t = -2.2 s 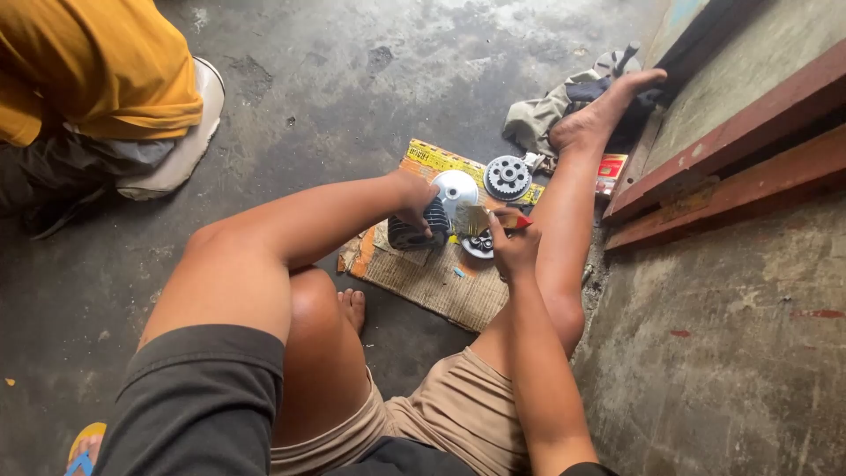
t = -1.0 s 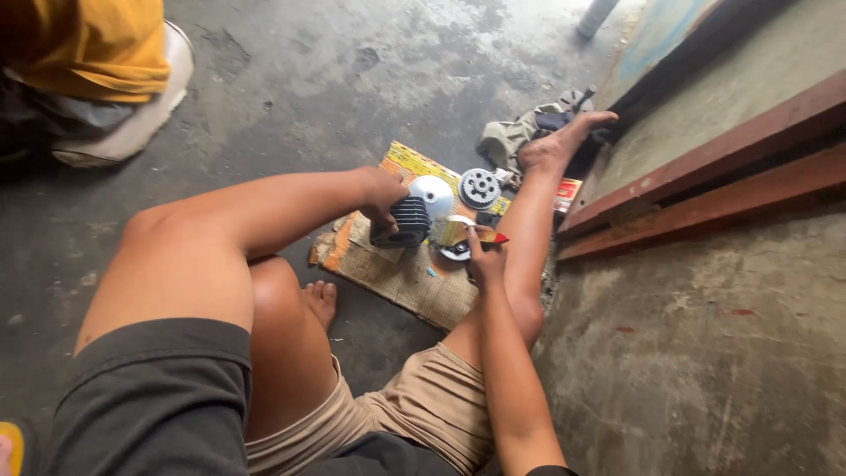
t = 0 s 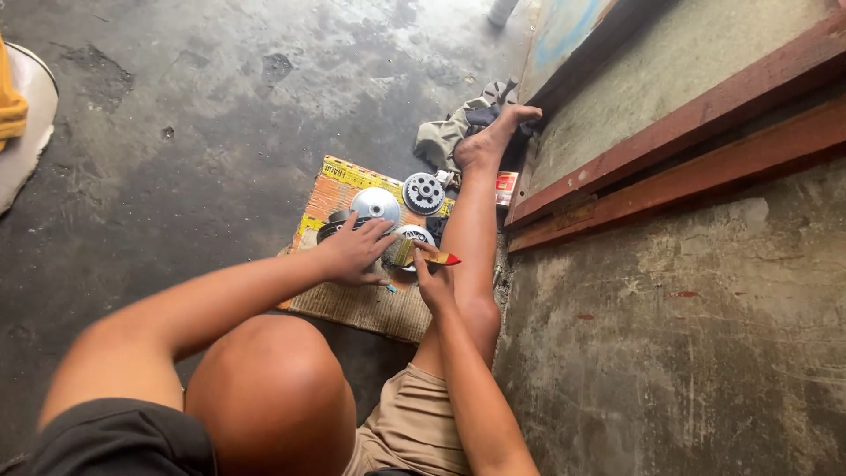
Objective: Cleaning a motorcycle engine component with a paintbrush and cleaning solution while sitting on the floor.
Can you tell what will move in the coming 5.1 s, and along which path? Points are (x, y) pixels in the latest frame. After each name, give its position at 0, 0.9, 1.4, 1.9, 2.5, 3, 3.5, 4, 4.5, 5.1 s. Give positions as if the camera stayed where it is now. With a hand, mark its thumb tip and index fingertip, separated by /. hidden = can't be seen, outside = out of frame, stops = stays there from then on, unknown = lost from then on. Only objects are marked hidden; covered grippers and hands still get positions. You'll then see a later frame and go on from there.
paintbrush with red-tipped wooden handle: (420, 254) (424, 257) (422, 257) (420, 253) (438, 247) (438, 254) (433, 250) (434, 255) (443, 247) (437, 250)
black finned engine cylinder: (352, 242) (364, 250) (366, 254) (366, 241) (370, 250) (373, 253) (373, 242) stops
left hand: (382, 283)/(390, 235) (364, 258)/(378, 221) (366, 269)/(383, 236) (380, 261)/(377, 215) (362, 261)/(379, 221) (378, 281)/(386, 225) (370, 270)/(386, 220) (362, 262)/(381, 214) (360, 260)/(376, 211) (358, 258)/(375, 208)
right hand: (414, 255)/(413, 244) (414, 258)/(417, 241) (418, 259)/(418, 245) (413, 254)/(415, 250) (433, 247)/(434, 234) (430, 251)/(429, 242) (428, 250)/(431, 238) (437, 255)/(431, 243) (446, 249)/(443, 238) (437, 250)/(434, 240)

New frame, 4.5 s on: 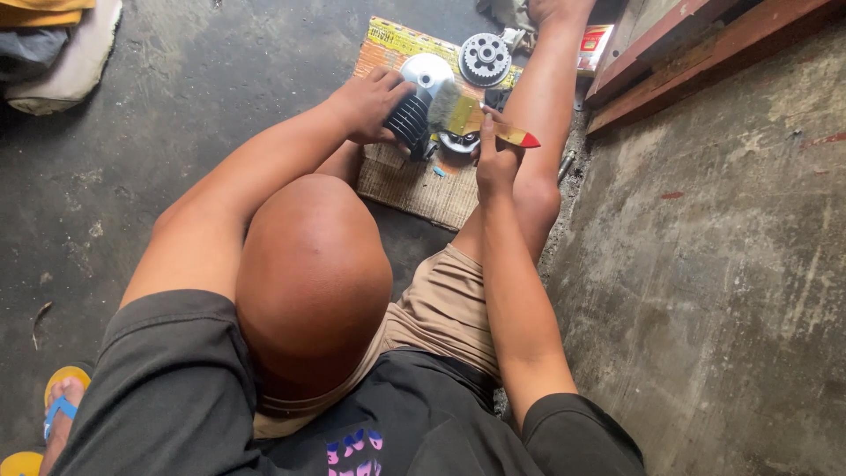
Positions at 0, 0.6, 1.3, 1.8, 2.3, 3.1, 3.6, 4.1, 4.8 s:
paintbrush with red-tipped wooden handle: (484, 120) (476, 123) (473, 117) (472, 126) (466, 125) (466, 128) (460, 134) (469, 141) (451, 130)
right hand: (487, 121)/(484, 110) (475, 122)/(473, 111) (471, 122)/(473, 104) (467, 127)/(469, 114) (463, 129)/(466, 115) (463, 131)/(462, 118) (457, 140)/(456, 126) (469, 139)/(468, 130) (450, 140)/(449, 126)

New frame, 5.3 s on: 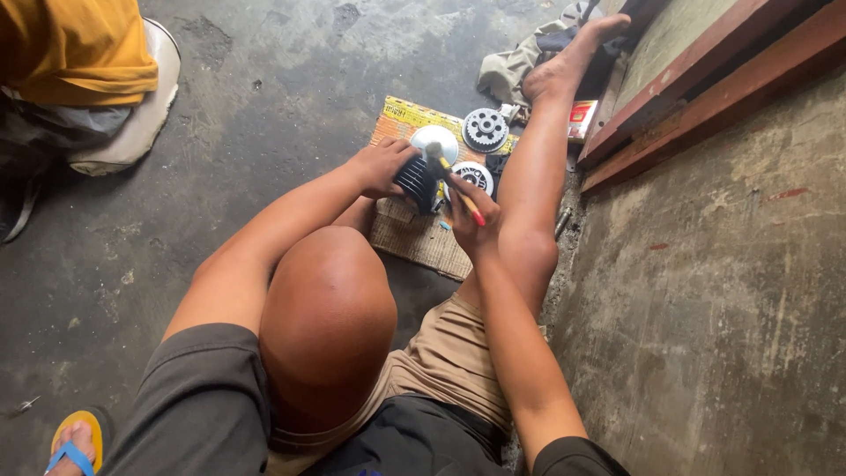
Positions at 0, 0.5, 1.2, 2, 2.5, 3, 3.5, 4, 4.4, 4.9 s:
paintbrush with red-tipped wooden handle: (455, 181) (456, 181) (464, 193) (463, 179) (471, 189) (471, 186) (477, 185) (480, 183) (478, 184) (474, 189)
left hand: (401, 193)/(417, 153) (403, 194)/(416, 152) (404, 197)/(416, 152) (402, 194)/(417, 150) (402, 195)/(416, 150) (411, 196)/(422, 150) (406, 191)/(419, 149) (408, 202)/(433, 155) (409, 188)/(429, 161) (411, 192)/(427, 164)
right hand: (453, 191)/(451, 179) (454, 190)/(453, 178) (458, 192)/(458, 183) (462, 186)/(461, 173) (470, 185)/(469, 177) (470, 184)/(471, 177) (477, 183)/(473, 175) stops

